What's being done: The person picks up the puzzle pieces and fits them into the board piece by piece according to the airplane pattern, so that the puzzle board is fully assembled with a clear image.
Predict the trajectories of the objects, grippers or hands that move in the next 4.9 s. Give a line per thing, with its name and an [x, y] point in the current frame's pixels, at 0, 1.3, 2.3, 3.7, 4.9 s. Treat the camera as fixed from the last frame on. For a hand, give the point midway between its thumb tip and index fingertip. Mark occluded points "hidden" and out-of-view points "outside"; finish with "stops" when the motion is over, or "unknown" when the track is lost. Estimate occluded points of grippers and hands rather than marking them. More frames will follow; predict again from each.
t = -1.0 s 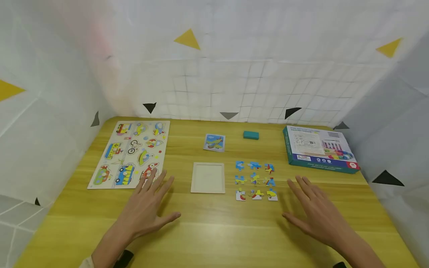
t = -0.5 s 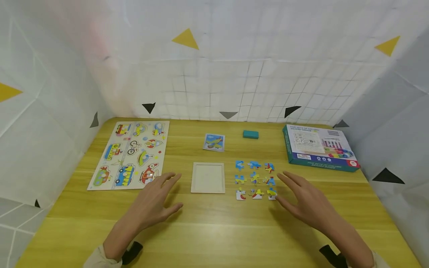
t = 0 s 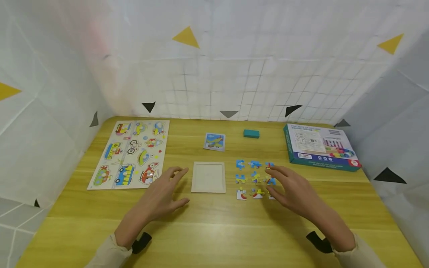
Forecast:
left hand: [193, 185] [205, 175] [208, 172] stops
right hand: [271, 180] [247, 166] [243, 166] [240, 165] [236, 163]

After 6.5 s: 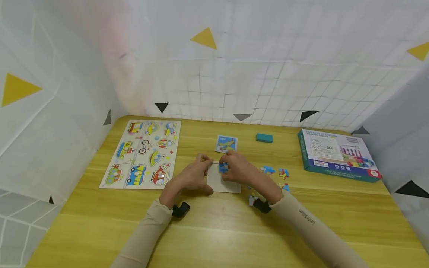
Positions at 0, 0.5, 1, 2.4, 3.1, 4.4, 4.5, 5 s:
blue corner puzzle piece: [223, 167] [219, 169] [216, 169] stops
right hand: [226, 171] [221, 171] [217, 171] [233, 167] [256, 168] [267, 170] stops

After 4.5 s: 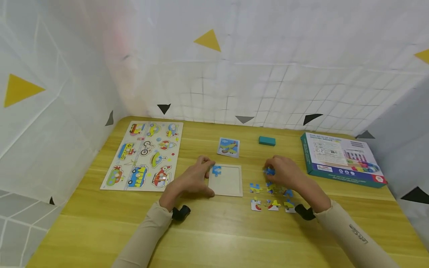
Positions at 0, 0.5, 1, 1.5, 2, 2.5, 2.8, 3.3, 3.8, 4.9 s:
blue edge puzzle piece: [269, 172] [268, 171] [262, 169] [254, 168] [246, 167] [237, 167] [232, 168] [226, 170] stops
right hand: [270, 173] [269, 173] [262, 171] [255, 169] [248, 168] [238, 169] [234, 171] [228, 172] stops

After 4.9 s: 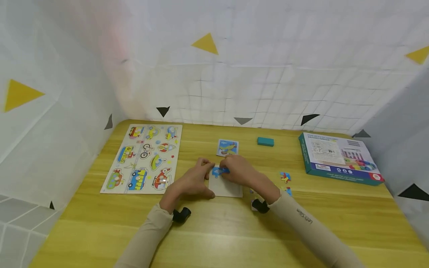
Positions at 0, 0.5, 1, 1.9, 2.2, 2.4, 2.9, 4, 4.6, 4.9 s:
blue, red and yellow corner puzzle piece: [285, 177] [285, 177] [285, 177] [285, 177] [285, 177] [285, 177] [286, 175] [281, 171] [274, 169] [271, 169]
right hand: [225, 172] [232, 173] [247, 170] [273, 172] [280, 174] [284, 175] [285, 178] [281, 175] [274, 173] [272, 172]

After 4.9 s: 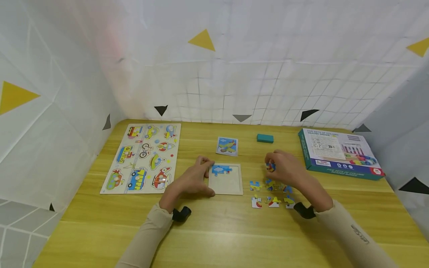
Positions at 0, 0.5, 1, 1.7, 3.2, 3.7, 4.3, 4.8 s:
blue, red and yellow corner puzzle piece: [271, 166] [263, 166] [254, 166] [241, 168] [231, 169] stops
right hand: [271, 169] [264, 168] [255, 169] [243, 169] [235, 172] [236, 173] [235, 172] [236, 168]

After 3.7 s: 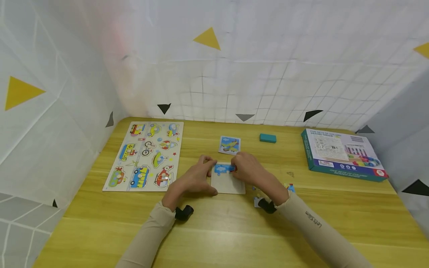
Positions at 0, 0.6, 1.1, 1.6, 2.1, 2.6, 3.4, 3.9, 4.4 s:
blue and yellow edge puzzle piece: [257, 185] [257, 185] [257, 185] [257, 185] [257, 185] [258, 183] [255, 180] [249, 177] [239, 177]
right hand: [238, 172] [237, 171] [239, 167] [255, 175] [258, 184] [257, 184] [258, 183] [250, 180] [241, 179]

